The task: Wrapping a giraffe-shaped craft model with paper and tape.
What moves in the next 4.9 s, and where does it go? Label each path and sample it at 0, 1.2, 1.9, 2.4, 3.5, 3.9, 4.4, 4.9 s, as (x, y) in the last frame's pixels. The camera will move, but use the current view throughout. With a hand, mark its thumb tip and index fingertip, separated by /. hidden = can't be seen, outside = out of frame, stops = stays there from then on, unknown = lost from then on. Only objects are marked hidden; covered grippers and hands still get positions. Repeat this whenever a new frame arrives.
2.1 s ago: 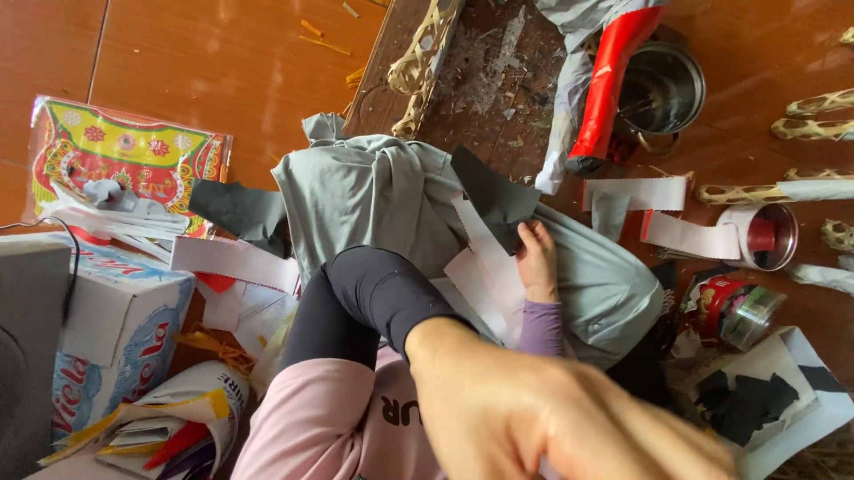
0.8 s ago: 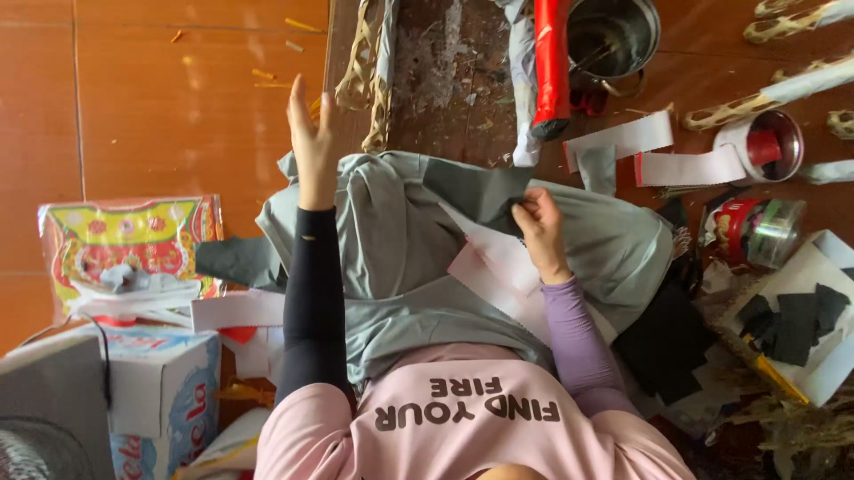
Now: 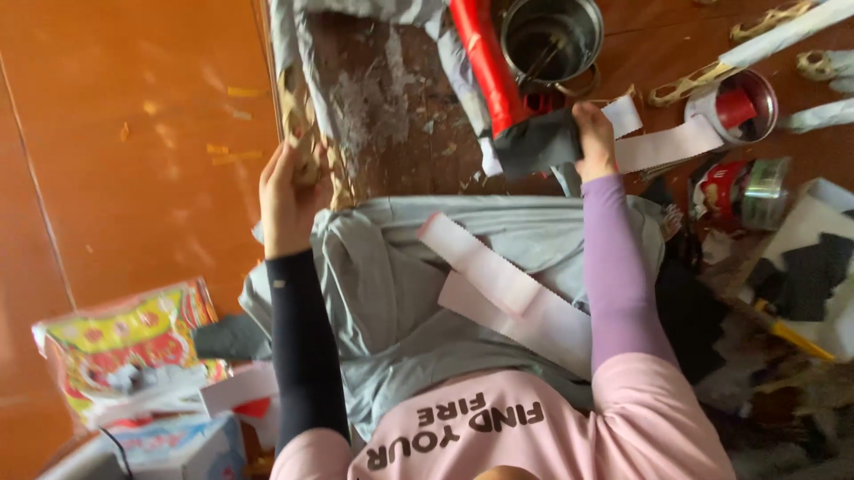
woven bamboo giraffe model: (374, 11) outside (305, 67) (318, 110) (318, 110) (318, 110) (318, 110) (320, 121)
black paper sheet: (536, 143) (541, 113) (558, 190) (413, 219) (367, 203) (330, 188) (327, 195) (345, 187)
left hand: (286, 144)/(305, 133) (280, 139)/(298, 132) (318, 188)/(354, 171) (370, 243)/(387, 220) (345, 214)/(367, 207) (309, 210)/(345, 191) (350, 210)/(339, 195) (347, 182)/(343, 172)
right hand: (578, 104)/(573, 100) (589, 85)/(587, 73) (543, 184)/(547, 178) (467, 215)/(468, 209) (434, 193)/(427, 150) (382, 223)/(374, 212) (357, 176)/(364, 174) (359, 168)/(368, 170)

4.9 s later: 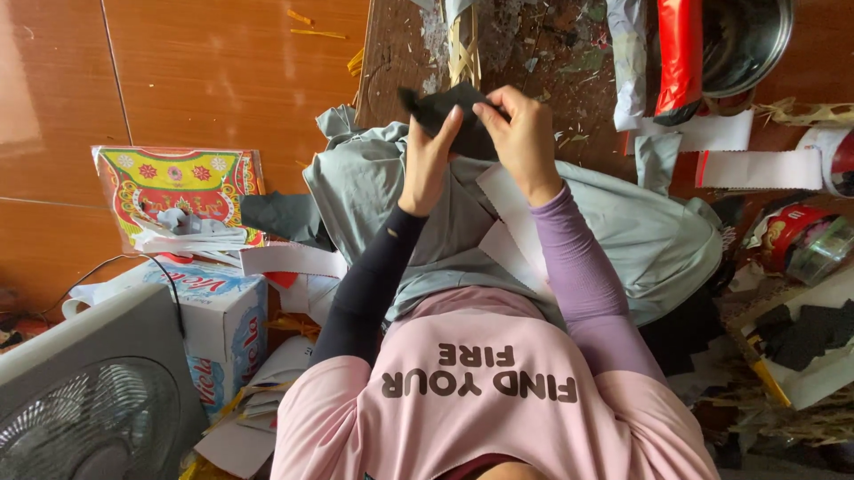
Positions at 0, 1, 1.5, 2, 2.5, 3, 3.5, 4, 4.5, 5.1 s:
woven bamboo giraffe model: (462, 33) (465, 44) (456, 28) (457, 57) (475, 10) outside outside outside outside (473, 15)
black paper sheet: (451, 117) (481, 122) (458, 134) (454, 115) (463, 119) (447, 145) (452, 145) (447, 142) (454, 147) (474, 140)
red paper strip with white back: (514, 213) (514, 213) (514, 213) (514, 213) (542, 213) outside (758, 212) (706, 242) (804, 174) (454, 111)
thin glue stick: hidden hidden hidden hidden hidden hidden (734, 15) (704, 47) (719, 63) (742, 88)
left hand: (455, 112)/(451, 99) (489, 89)/(482, 69) (432, 70)/(469, 62) (476, 81)/(473, 83) (481, 96)/(476, 98) (460, 115)/(466, 101) (468, 116)/(477, 94) (463, 113)/(471, 98) (471, 113)/(474, 111) (442, 70)/(475, 74)
right hand: (477, 103)/(485, 107) (490, 111)/(483, 90) (440, 54)/outside unknown

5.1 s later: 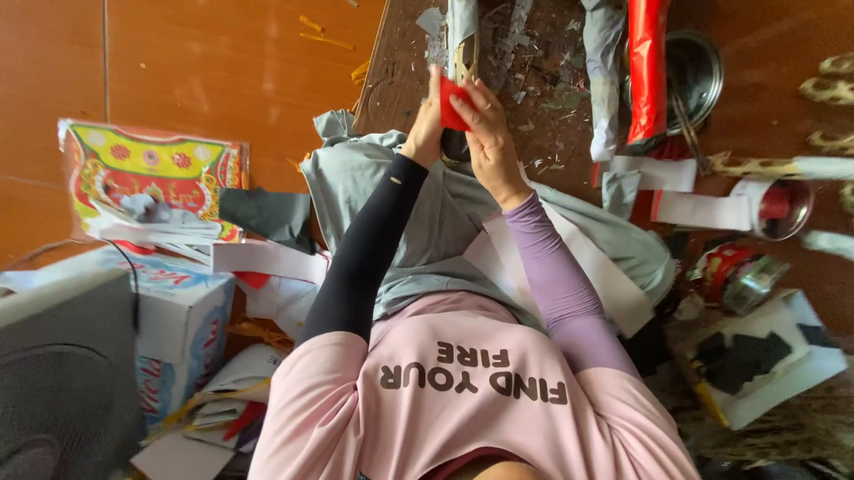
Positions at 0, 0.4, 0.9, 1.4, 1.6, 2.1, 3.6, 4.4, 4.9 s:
woven bamboo giraffe model: (462, 27) (462, 20) (464, 40) (464, 40) (464, 40) (464, 40) (467, 16) (466, 5) outside
black paper sheet: (455, 144) (444, 138) (482, 151) stops
red paper strip with white back: (456, 107) (417, 88) (474, 89) (538, 97) (543, 97) (574, 96) (478, 93) (588, 100) (572, 83)
left hand: (431, 73)/(460, 81) (400, 103)/(419, 113) (428, 102)/(437, 108) (426, 104)/(435, 114) (423, 106)/(432, 118) (442, 111)/(445, 97) (378, 91)/(326, 47) (477, 96)/(456, 70) (473, 106)/(452, 88)
right hand: (467, 122)/(454, 94) (461, 124)/(437, 98) (489, 138)/(487, 116) (509, 122)/(507, 111) (506, 122)/(509, 107) (503, 113)/(512, 103) (466, 84)/(447, 81) (499, 88)/(490, 85) (474, 81)/(469, 95)

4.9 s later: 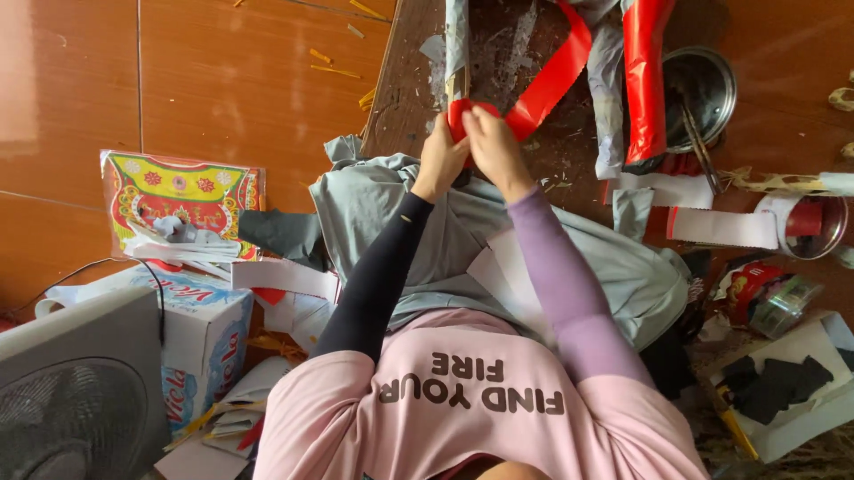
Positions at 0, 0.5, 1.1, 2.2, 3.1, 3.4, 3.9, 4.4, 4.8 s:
woven bamboo giraffe model: (456, 33) (467, 24) (549, 3) (525, 2) outside (524, 16) (539, 30) (506, 37) (504, 24)
red paper strip with white back: (527, 109) (487, 106) (462, 70) (437, 121) (456, 125) (450, 145) (462, 124) (503, 88) (464, 105)
left hand: (473, 134)/(454, 117) (465, 125)/(423, 82) (524, 92)/(529, 35) (447, 133)/(427, 106) (461, 187)/(452, 158) (440, 157)/(446, 151) (445, 48)/(438, 32) (450, 111)/(435, 98) (457, 121)/(428, 88)
right hand: (473, 111)/(468, 123) (463, 91)/(452, 89) (503, 104)/(488, 87) (449, 88)/(438, 93) (459, 82)/(444, 88) (461, 107)/(450, 114) (457, 102)/(481, 76) (472, 106)/(463, 114) (467, 122)/(460, 127)

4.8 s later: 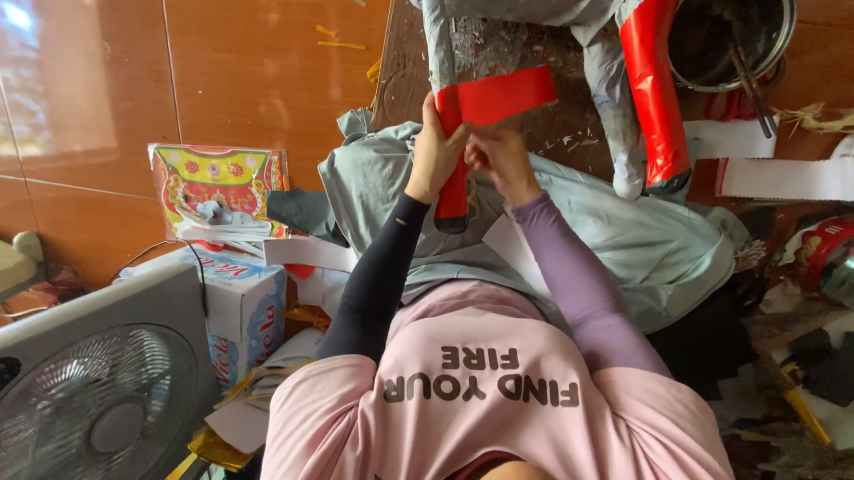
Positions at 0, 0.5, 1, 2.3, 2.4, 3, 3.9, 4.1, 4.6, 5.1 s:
woven bamboo giraffe model: (514, 8) outside outside (518, 30) (528, 28) outside outside outside outside outside
red paper strip with white back: (474, 107) (454, 129) (461, 159) (454, 153) (457, 145) (449, 158) (461, 146) (451, 144) (445, 138) (444, 147)
thin glue stick: (750, 87) (750, 87) (750, 87) (750, 87) (750, 87) (780, 82) (821, 75) (741, 87) (686, 86) (696, 70)
left hand: (467, 126)/(434, 92) (476, 144)/(427, 89) (498, 31)/outside (443, 95)/(391, 48) (435, 73)/(386, 32) (440, 84)/(439, 42) (452, 57)/(462, 65) (437, 60)/(447, 48) (427, 54)/(434, 52) (427, 56)/(431, 69)
right hand: (480, 123)/(473, 129) (443, 84)/(434, 90) (460, 87)/(472, 79) (450, 68)/(438, 81) (464, 61)/(449, 75) (751, 115)/(744, 105) (805, 133)/(810, 115) (758, 146)/(759, 119) (680, 135)/(682, 125) (699, 125)/(683, 123)

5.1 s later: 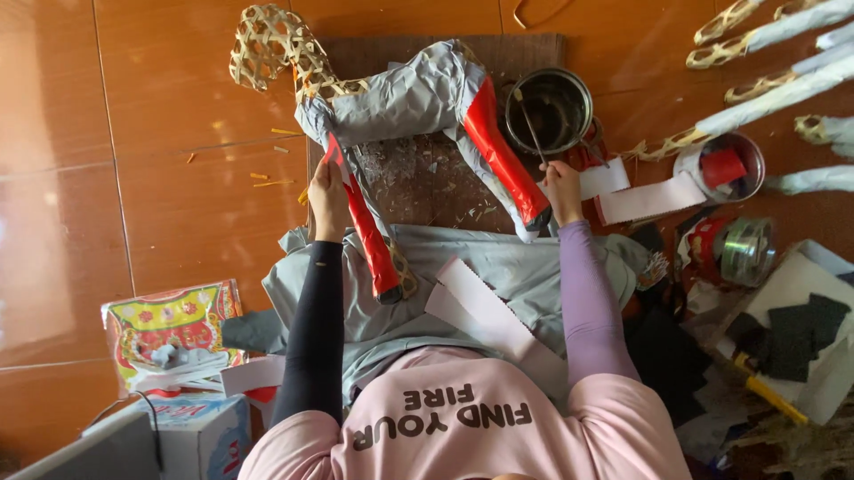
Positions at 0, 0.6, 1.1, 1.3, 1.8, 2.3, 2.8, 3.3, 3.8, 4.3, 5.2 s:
woven bamboo giraffe model: (394, 104) (390, 113) (390, 116) (391, 120) (388, 115) (374, 115) (389, 121) (391, 130) (373, 137) (377, 125) outside
red paper strip with white back: (364, 224) (370, 222) (380, 221) (379, 224) (373, 224) (376, 223) (379, 223) (387, 240) (376, 236) (382, 222) (463, 100)
thin glue stick: (531, 128) (510, 182) (368, 186) (371, 171) (558, 154) hidden hidden hidden hidden hidden hidden
left hand: (331, 159)/(337, 169) (342, 167)/(347, 155) (355, 174)/(347, 148) (358, 179)/(346, 149) (356, 173)/(351, 148) (350, 167)/(361, 157) (357, 174)/(360, 161) (382, 182)/(363, 181) (373, 205)/(328, 195) (365, 208)/(354, 202) (335, 222)/(360, 197)
right hand: (550, 163)/(540, 165) (516, 164)/(510, 158) (415, 203)/(405, 190) (417, 188)/(408, 176) (568, 162)/(572, 147) (369, 184)/(369, 190) (384, 179)/(382, 181) (396, 185)/(392, 187) (357, 164)/(354, 173) (380, 208)/(373, 216) (485, 183)/(477, 153)

